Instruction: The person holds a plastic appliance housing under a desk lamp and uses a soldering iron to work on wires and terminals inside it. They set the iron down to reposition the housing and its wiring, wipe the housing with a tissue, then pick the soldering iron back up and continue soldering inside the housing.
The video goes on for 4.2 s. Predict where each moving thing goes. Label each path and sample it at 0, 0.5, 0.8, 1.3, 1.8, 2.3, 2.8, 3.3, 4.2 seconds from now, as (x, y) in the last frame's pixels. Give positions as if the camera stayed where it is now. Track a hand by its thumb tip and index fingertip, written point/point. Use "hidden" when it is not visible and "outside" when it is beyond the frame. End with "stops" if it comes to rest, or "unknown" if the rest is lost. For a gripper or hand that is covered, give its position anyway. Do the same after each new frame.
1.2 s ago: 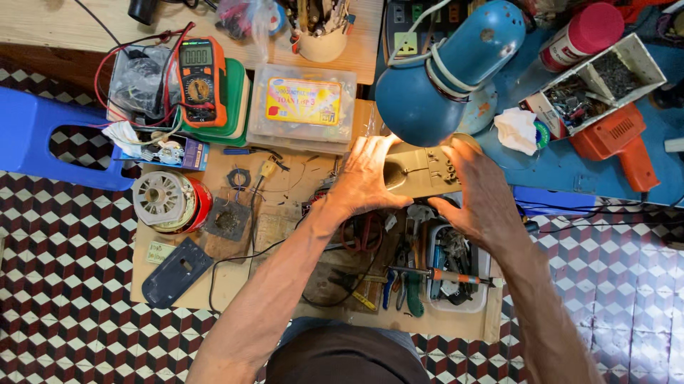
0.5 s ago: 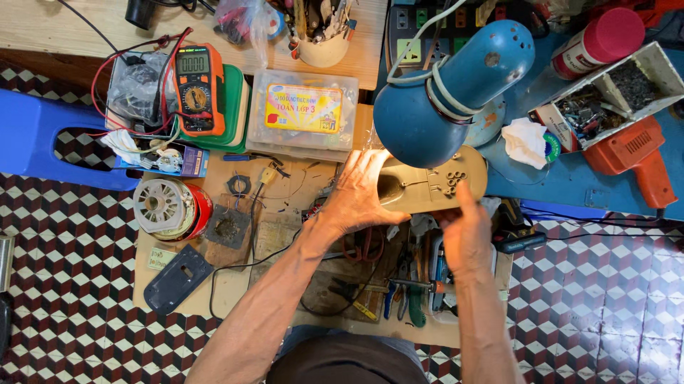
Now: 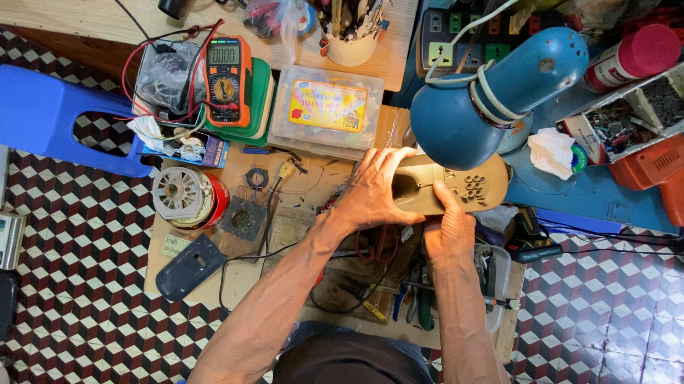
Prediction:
left hand: (419, 217)/(411, 148) (413, 216)/(408, 145) (413, 216)/(408, 145) (413, 218)/(406, 146) (414, 218)/(409, 147) (412, 170)/(418, 146) (426, 159)/(426, 150) stops
right hand: (439, 186)/(447, 174) (433, 182)/(443, 173) (433, 182)/(442, 172) (432, 182)/(438, 173) (433, 182)/(440, 174) (434, 183)/(445, 173) (437, 181)/(448, 173) (437, 181)/(448, 173) (512, 266)/(504, 259)

